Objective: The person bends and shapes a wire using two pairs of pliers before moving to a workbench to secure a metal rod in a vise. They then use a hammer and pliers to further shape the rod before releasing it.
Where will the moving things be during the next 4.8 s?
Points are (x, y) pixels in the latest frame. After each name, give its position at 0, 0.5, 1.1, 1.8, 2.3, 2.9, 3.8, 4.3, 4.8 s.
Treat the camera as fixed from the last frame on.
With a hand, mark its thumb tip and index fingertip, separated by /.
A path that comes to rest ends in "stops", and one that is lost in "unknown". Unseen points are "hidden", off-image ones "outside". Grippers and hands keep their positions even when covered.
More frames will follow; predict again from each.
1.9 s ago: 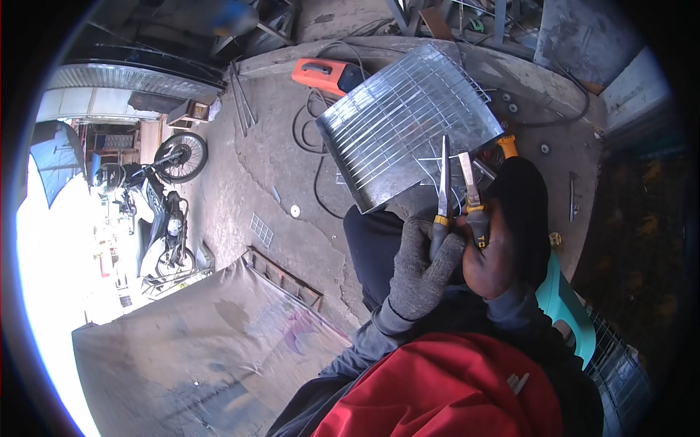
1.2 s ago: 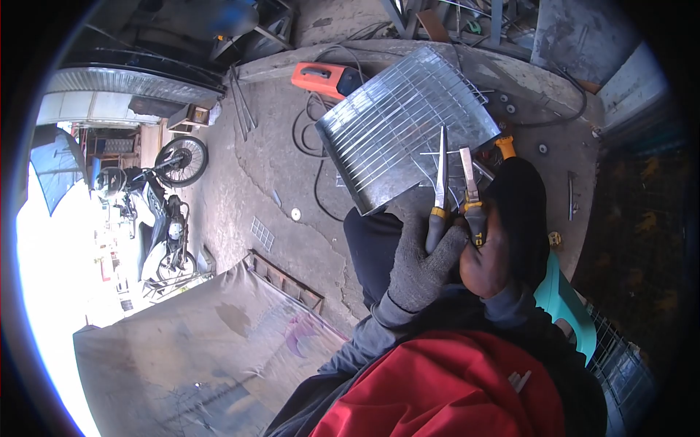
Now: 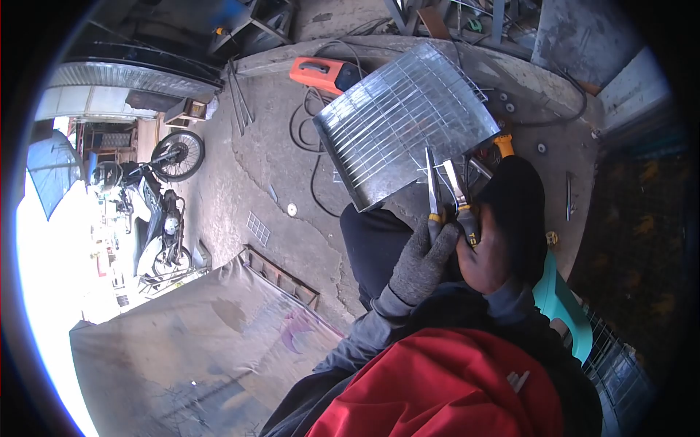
needle-nose pliers with yellow and grey handles: (434, 210) (434, 211) (431, 218) (428, 230) (436, 232) (428, 236) (432, 240) (438, 222) (445, 215)
combination pliers with yellow and grey handles: (463, 204) (464, 205) (463, 210) (464, 217) (471, 222) (469, 225) (470, 229) (480, 218) (482, 214)
short piece of silver wire: (434, 166) (438, 166) (435, 171) (431, 183) (440, 187) (434, 188) (437, 194) (450, 176) (455, 169)
left hand: (453, 230)/(454, 218) (455, 228)/(456, 213) (451, 241)/(456, 228) (446, 258)/(451, 243) (453, 270)/(459, 255) (445, 281)/(454, 253) (439, 289)/(457, 260) (448, 263)/(458, 236) (461, 252)/(464, 215)
right hand: (460, 234)/(472, 206) (456, 233)/(469, 208) (452, 244)/(454, 221) (464, 245)/(472, 213) (467, 247)/(471, 227) (467, 261)/(464, 237) (469, 272)/(464, 256) (470, 259)/(468, 241) (475, 240)/(480, 211)

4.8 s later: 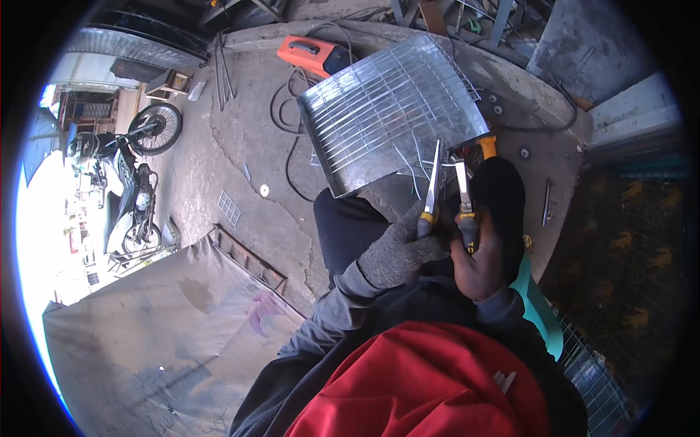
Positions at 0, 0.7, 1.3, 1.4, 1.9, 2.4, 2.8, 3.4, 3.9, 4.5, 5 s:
needle-nose pliers with yellow and grey handles: (429, 210) (403, 216) (425, 236) (424, 230) (417, 226) (419, 219) (418, 219) (411, 223) (383, 193) (361, 144) (360, 153)
combination pliers with yellow and grey handles: (466, 212) (489, 231) (486, 227) (486, 226) (488, 214) (471, 216) (458, 217) (449, 217) (452, 213) (459, 217) (440, 219)
short piece of silver wire: (443, 164) (459, 203) (451, 203) (449, 201) (463, 172) (444, 172) (434, 170) (424, 171) (433, 169) (442, 173) (410, 175)
left hand: (442, 248)/(447, 211) (422, 239)/(426, 218) (430, 263)/(446, 231) (429, 254)/(444, 225) (424, 247)/(438, 235) (423, 243)/(430, 234) (428, 240)/(428, 224) (424, 249)/(431, 230) (392, 211)/(396, 205) (366, 163)/(353, 145) (391, 191)/(390, 170)
right hand: (457, 237)/(464, 209) (473, 229)/(495, 208) (467, 222)/(494, 202) (468, 221)/(492, 203) (473, 225)/(482, 205) (453, 239)/(456, 222) (440, 248)/(442, 229) (436, 252)/(434, 237) (448, 241)/(441, 232) (452, 244)/(447, 233) (431, 244)/(431, 233)

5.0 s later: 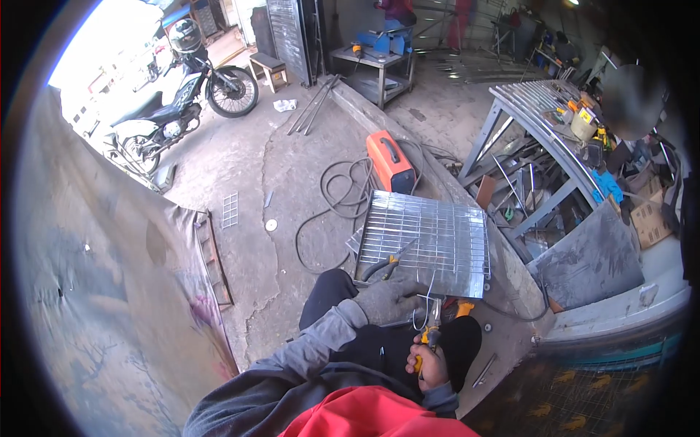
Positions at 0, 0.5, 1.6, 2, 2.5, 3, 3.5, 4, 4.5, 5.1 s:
combination pliers with yellow and grey handles: (430, 335) (425, 337) (424, 353) (415, 348) (427, 282) (337, 263) (361, 260) (346, 243) (345, 221) hidden
short piece of silver wire: (428, 297) (419, 306) (345, 274) (340, 252) (265, 259) (203, 264) (193, 267) hidden hidden hidden
left hand: (415, 300)/(421, 287) (411, 310)/(415, 303) (345, 284)/(342, 284) (339, 262)/(336, 257) (289, 250)/(290, 255) (202, 268)/(205, 273) (192, 277)/(192, 281) (173, 267)/(176, 271) (179, 217)/(177, 224) (239, 98)/(237, 99)
right hand: (415, 348)/(417, 341) (409, 355)/(411, 345) (421, 369)/(415, 361) (412, 362)/(402, 356) (427, 302)/(423, 299) (341, 276)/(347, 270) (348, 275)/(367, 271) (338, 259)/(360, 259) (336, 232)/(351, 239) (346, 147)/(346, 157)

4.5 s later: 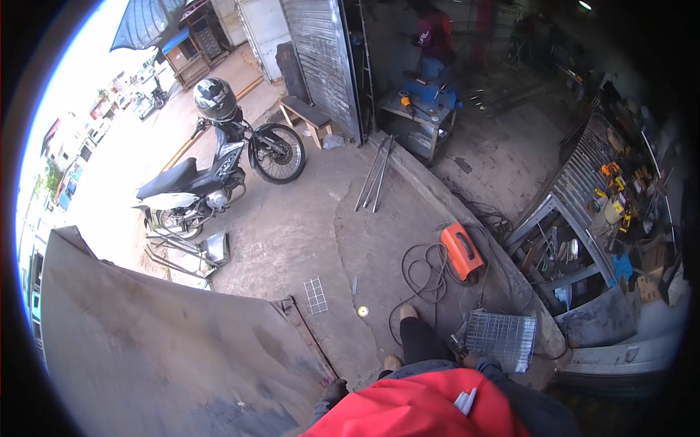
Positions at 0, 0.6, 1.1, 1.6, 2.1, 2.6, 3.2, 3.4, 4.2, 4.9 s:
combination pliers with yellow and grey handles: (460, 350) hidden hidden hidden (515, 160) (489, 106) (468, 72) (458, 72) (456, 78) (451, 81)
long steel tube with a bent end: (442, 102) (442, 102) (442, 102) (442, 102) (442, 102) (442, 102) (442, 102) (442, 102) (443, 101) (419, 83)
left hand: (345, 378)/(345, 383) (351, 241)/(351, 245) (361, 190)/(360, 189) (396, 121)/(397, 119) (432, 105)/(433, 108) (446, 78)/(444, 78) (454, 78)/(453, 82) (450, 84)/(451, 88) (436, 87)/(439, 90) (435, 86)/(436, 93)
right hand: (459, 362)/(464, 360) (455, 288)/(454, 293) (452, 220)/(453, 223) (458, 192)/(458, 196) (510, 158)/(510, 161) (521, 103)/(521, 105) (469, 74)/(468, 72) (461, 72)/(457, 69) (458, 79)/(454, 76) (450, 81)/(450, 80)

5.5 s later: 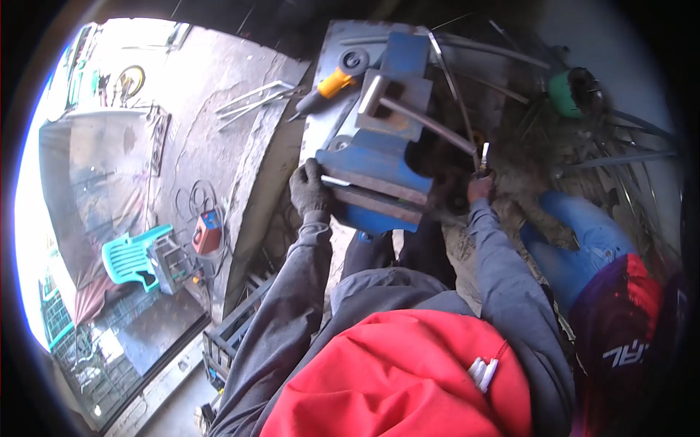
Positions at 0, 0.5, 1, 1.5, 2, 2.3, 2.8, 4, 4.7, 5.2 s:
combination pliers with yellow and grey handles: (483, 168) (479, 168) (486, 180) (411, 255) (370, 240) (382, 238) (392, 276) (430, 218) hidden hidden
long steel tube with a bent end: (458, 101) (457, 101) (459, 108) (470, 146) stops
steel crank handle of the blue vise: hidden hidden hidden (370, 233) (369, 232) (412, 236) (394, 266) (365, 252) (305, 226) (365, 268)
left hand: (311, 160)/(311, 167) (311, 160)/(312, 167) (311, 159)/(313, 165) (315, 159)/(316, 151) (316, 196)/(318, 168) (315, 195)/(321, 170) (315, 196)/(319, 171) (320, 203)/(325, 176) (308, 192)/(312, 168) (309, 191)/(313, 164)
right hand: (472, 172)/(486, 170) (472, 176)/(487, 168) (478, 183)/(492, 182) (410, 235)/(414, 237) (383, 230)/(378, 222) (390, 233)/(390, 229) (396, 266)/(402, 259) (429, 217)/(440, 213) (343, 215)/(340, 211) (372, 217)/(367, 214)

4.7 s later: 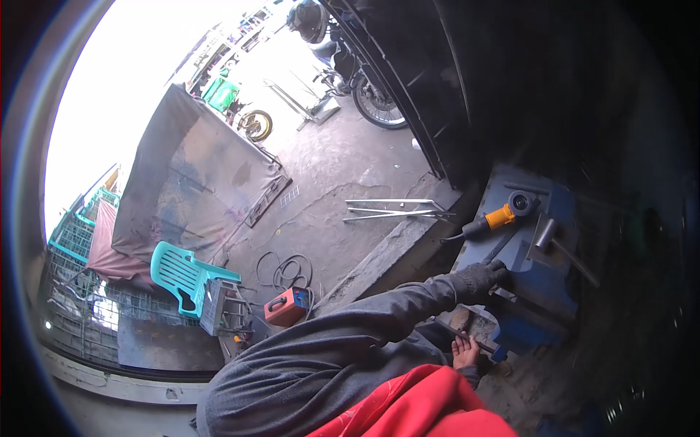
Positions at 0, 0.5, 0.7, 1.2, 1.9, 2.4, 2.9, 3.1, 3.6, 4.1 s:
steel crank handle of the blue vise: (462, 335) (521, 374) (519, 367) (499, 362) (469, 345) (536, 367) (510, 354) (494, 355) (483, 346) (513, 368)
left hand: (495, 300)/(507, 279) (492, 300)/(505, 277) (492, 301)/(505, 278) (492, 299)/(505, 278) (493, 298)/(507, 280) (495, 296)/(506, 276) (501, 299)/(511, 279) (502, 300)/(512, 280) (502, 299)/(512, 282) (561, 315)/(567, 309)
right hand: (476, 337)/(469, 334) (501, 343)/(495, 340) (499, 332)/(493, 331) (495, 327)/(490, 327) (477, 337)/(470, 339) (535, 373)/(529, 369) (503, 352)/(509, 347) (486, 340)/(491, 339) (469, 338)/(461, 335) (498, 367)/(501, 360)

